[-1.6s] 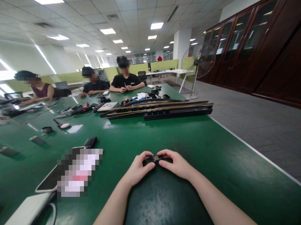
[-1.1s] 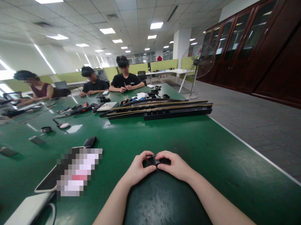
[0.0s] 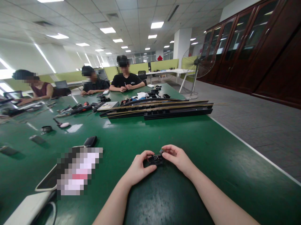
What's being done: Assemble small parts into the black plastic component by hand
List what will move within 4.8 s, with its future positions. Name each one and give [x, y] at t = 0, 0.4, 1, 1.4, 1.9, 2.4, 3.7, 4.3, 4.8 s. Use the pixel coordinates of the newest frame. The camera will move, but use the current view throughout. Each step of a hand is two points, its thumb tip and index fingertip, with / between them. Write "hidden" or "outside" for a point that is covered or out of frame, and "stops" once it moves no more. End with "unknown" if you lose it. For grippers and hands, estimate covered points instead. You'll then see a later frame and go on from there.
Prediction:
small gray wheel: [161, 152] [165, 149] [168, 145] [171, 143] [171, 142] [171, 142] [158, 160] [158, 160] [156, 157]
right hand: [162, 155]/[162, 149] [166, 148]/[166, 146] [171, 144]/[170, 142] [173, 143]/[171, 141] [174, 142]/[172, 141] [173, 143]/[172, 140] [160, 165]/[156, 160] [161, 166]/[156, 154] [161, 162]/[159, 150]

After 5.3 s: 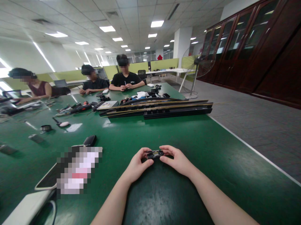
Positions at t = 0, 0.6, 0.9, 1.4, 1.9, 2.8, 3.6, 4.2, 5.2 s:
small gray wheel: [157, 153] [157, 152] [157, 152] [157, 153] [156, 152] [157, 158] [160, 151] [166, 145] [171, 141]
right hand: [160, 159]/[159, 148] [161, 157]/[159, 148] [160, 157]/[159, 148] [161, 157]/[159, 149] [161, 156]/[159, 149] [159, 164]/[154, 156] [161, 155]/[160, 148] [167, 147]/[167, 142] [173, 142]/[172, 139]

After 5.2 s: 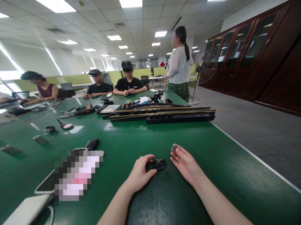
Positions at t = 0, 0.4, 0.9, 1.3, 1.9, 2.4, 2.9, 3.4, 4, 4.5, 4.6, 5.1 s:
small gray wheel: [174, 148] [171, 149] [159, 166] [159, 163] [158, 160] [158, 159] [158, 160] [158, 163] [158, 163] [158, 161] stops
left hand: [154, 171]/[154, 157] [154, 171]/[154, 158] [154, 170]/[154, 159] [153, 167]/[154, 157] [152, 164]/[153, 155] [152, 163]/[153, 156] [152, 163]/[153, 156] [153, 166]/[153, 156] [152, 167]/[153, 157] [152, 164]/[153, 156] stops
right hand: [176, 149]/[175, 146] [173, 151]/[172, 147] [161, 171]/[157, 166] [166, 167]/[162, 154] [169, 160]/[164, 155] [169, 160]/[164, 156] [168, 160]/[163, 158] stops

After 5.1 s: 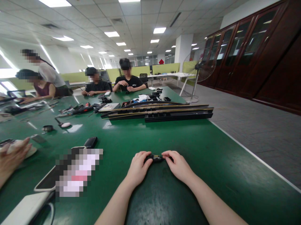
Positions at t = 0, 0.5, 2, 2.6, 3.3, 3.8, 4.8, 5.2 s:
small gray wheel: [156, 156] [156, 156] [158, 162] [161, 155] [164, 151] [166, 150] [167, 148] [168, 148]
left hand: [151, 159]/[152, 154] [151, 160]/[151, 153] [153, 167]/[154, 156] stops
right hand: [167, 157]/[161, 156] [167, 157]/[161, 156] [160, 166]/[158, 162] [162, 158]/[161, 154] [165, 153]/[165, 148] [167, 151]/[167, 148] [169, 149]/[168, 146] [170, 148]/[169, 145]

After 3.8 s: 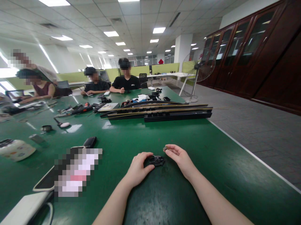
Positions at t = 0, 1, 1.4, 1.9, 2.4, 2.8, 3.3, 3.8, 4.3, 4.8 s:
small gray wheel: [165, 149] [166, 148] [167, 147] [167, 148] [164, 149] [158, 158] [157, 161] [155, 158] stops
left hand: [152, 167]/[153, 155] [152, 167]/[153, 155] [152, 167]/[153, 155] [152, 166]/[153, 155] [153, 166]/[153, 155] [153, 166]/[153, 155] [152, 165]/[153, 154] [150, 160]/[151, 152] stops
right hand: [166, 151]/[166, 147] [168, 148]/[167, 145] [169, 148]/[168, 144] [169, 148]/[167, 145] [165, 151]/[164, 147] [159, 162]/[157, 157] [161, 167]/[157, 155] [161, 164]/[158, 153] stops

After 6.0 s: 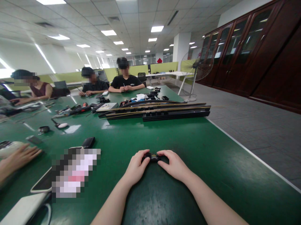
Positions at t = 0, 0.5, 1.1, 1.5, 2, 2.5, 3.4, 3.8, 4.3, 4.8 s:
small gray wheel: [154, 156] [154, 156] [156, 161] [156, 161] [156, 161] [158, 156] [164, 147] stops
left hand: [148, 158]/[150, 151] [148, 158]/[150, 151] [150, 164]/[150, 151] stops
right hand: [160, 162]/[156, 155] [160, 162]/[157, 154] [159, 165]/[155, 156] [159, 165]/[155, 159] [159, 166]/[155, 161] [159, 158]/[158, 153] [165, 147]/[166, 144] stops

